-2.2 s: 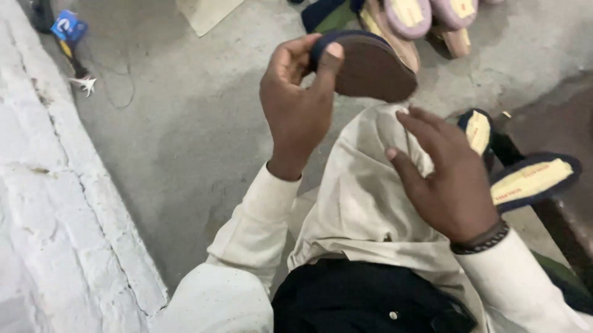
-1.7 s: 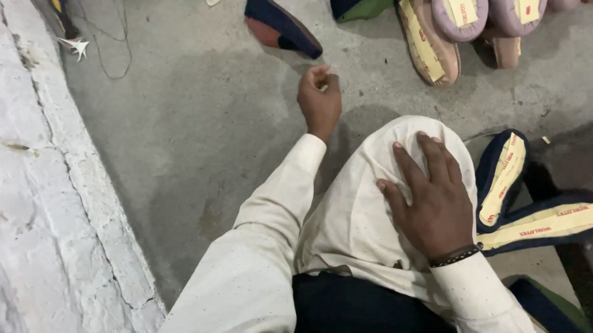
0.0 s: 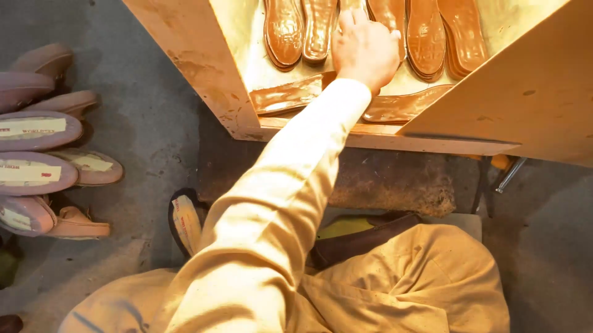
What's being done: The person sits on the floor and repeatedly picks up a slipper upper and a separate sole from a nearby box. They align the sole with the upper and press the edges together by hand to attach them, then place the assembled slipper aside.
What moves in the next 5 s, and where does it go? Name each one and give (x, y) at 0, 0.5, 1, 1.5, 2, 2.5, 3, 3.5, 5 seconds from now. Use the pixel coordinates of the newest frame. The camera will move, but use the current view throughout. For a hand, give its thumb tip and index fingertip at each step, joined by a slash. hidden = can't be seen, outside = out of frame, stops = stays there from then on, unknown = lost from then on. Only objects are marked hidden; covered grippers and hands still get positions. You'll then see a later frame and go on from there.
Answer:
navy and green slipper upper: (238, 241) (238, 241) (238, 241) (242, 231) outside outside outside outside outside
brown rubber sole: (387, 23) (409, 15) (273, 280) outside outside outside outside outside outside
tan wooden box lid: hidden (554, 105) (338, 225) stops
left hand: (398, 33)/(377, 38) (387, 32)/(376, 31) outside/(282, 295) (264, 243)/(214, 212) outside outside outside outside outside

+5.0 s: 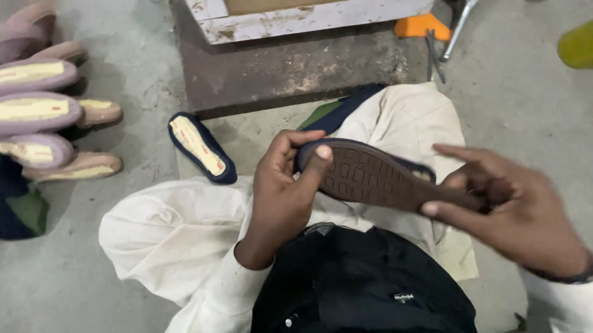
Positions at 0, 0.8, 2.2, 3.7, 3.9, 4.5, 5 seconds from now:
navy and green slipper upper: (371, 155) (412, 158) (419, 148) (423, 170) (409, 190) (422, 178) (419, 157)
brown rubber sole: (385, 182) (421, 180) (404, 182) (389, 178) (381, 198) (401, 188) (400, 181)
left hand: (329, 152)/(326, 143) (386, 228)/(382, 168) (423, 187)/(410, 123) (387, 92)/(408, 96) (384, 129)/(392, 130) (398, 168)/(385, 155) (413, 152)/(384, 150)
right hand: (431, 213)/(434, 149) (446, 158)/(470, 131) (404, 185)/(428, 165) (437, 106)/(420, 90) (409, 138)/(401, 117) (408, 191)/(424, 172) (412, 175)/(421, 177)

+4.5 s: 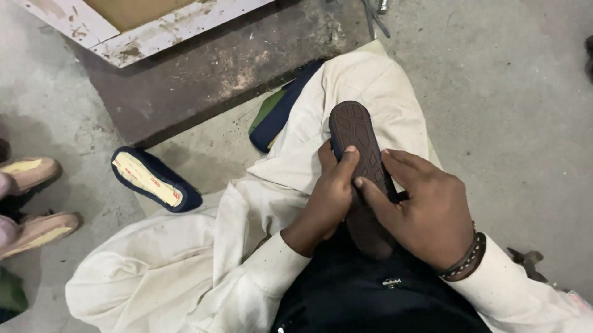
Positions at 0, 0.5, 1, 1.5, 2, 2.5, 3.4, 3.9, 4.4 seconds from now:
navy and green slipper upper: (372, 166) (363, 149) (362, 167) (353, 172) (360, 178) (362, 171) (365, 172) (370, 180) (356, 183)
brown rubber sole: (359, 176) (356, 168) (345, 173) (334, 180) (340, 182) (341, 176) (341, 174) (350, 181) (338, 194)
left hand: (352, 155)/(340, 139) (360, 137)/(336, 136) (331, 119)/(326, 130) (352, 171)/(317, 160) (349, 176)/(338, 160) (366, 187)/(343, 164) (382, 200)/(346, 167) (391, 234)/(343, 159) (339, 198)/(317, 131)
right hand: (363, 183)/(376, 156) (366, 161)/(375, 161) (341, 123)/(353, 121) (364, 204)/(358, 165) (352, 246)/(366, 170) (361, 222)/(381, 173) (368, 231)/(383, 177) (423, 196)/(394, 173) (383, 234)/(381, 192)

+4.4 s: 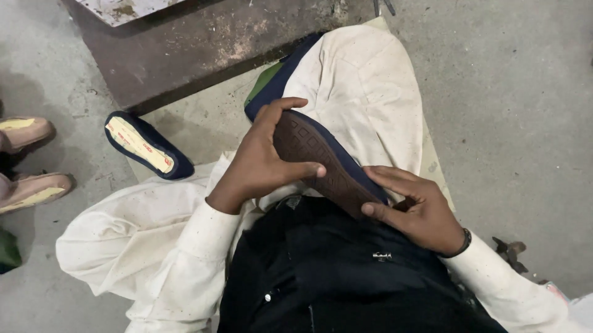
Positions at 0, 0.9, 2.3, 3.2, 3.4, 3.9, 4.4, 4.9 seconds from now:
navy and green slipper upper: (341, 157) (328, 145) (315, 155) (243, 177) (212, 179) (65, 248) outside outside
brown rubber sole: (322, 166) (324, 172) (285, 145) (267, 206) (244, 211) (110, 263) outside outside
left hand: (322, 169)/(306, 101) (322, 154)/(310, 115) (211, 53)/(219, 106) (247, 187)/(253, 142) (215, 190)/(220, 142) (77, 252)/(73, 214) outside (37, 275)/(39, 277)
right hand: (365, 209)/(367, 169) (327, 166)/(341, 144) (326, 224)/(318, 146) (271, 149)/(261, 138) (236, 161)/(221, 137) (98, 228)/(79, 192) (93, 309)/(47, 300) (70, 284)/(52, 277)

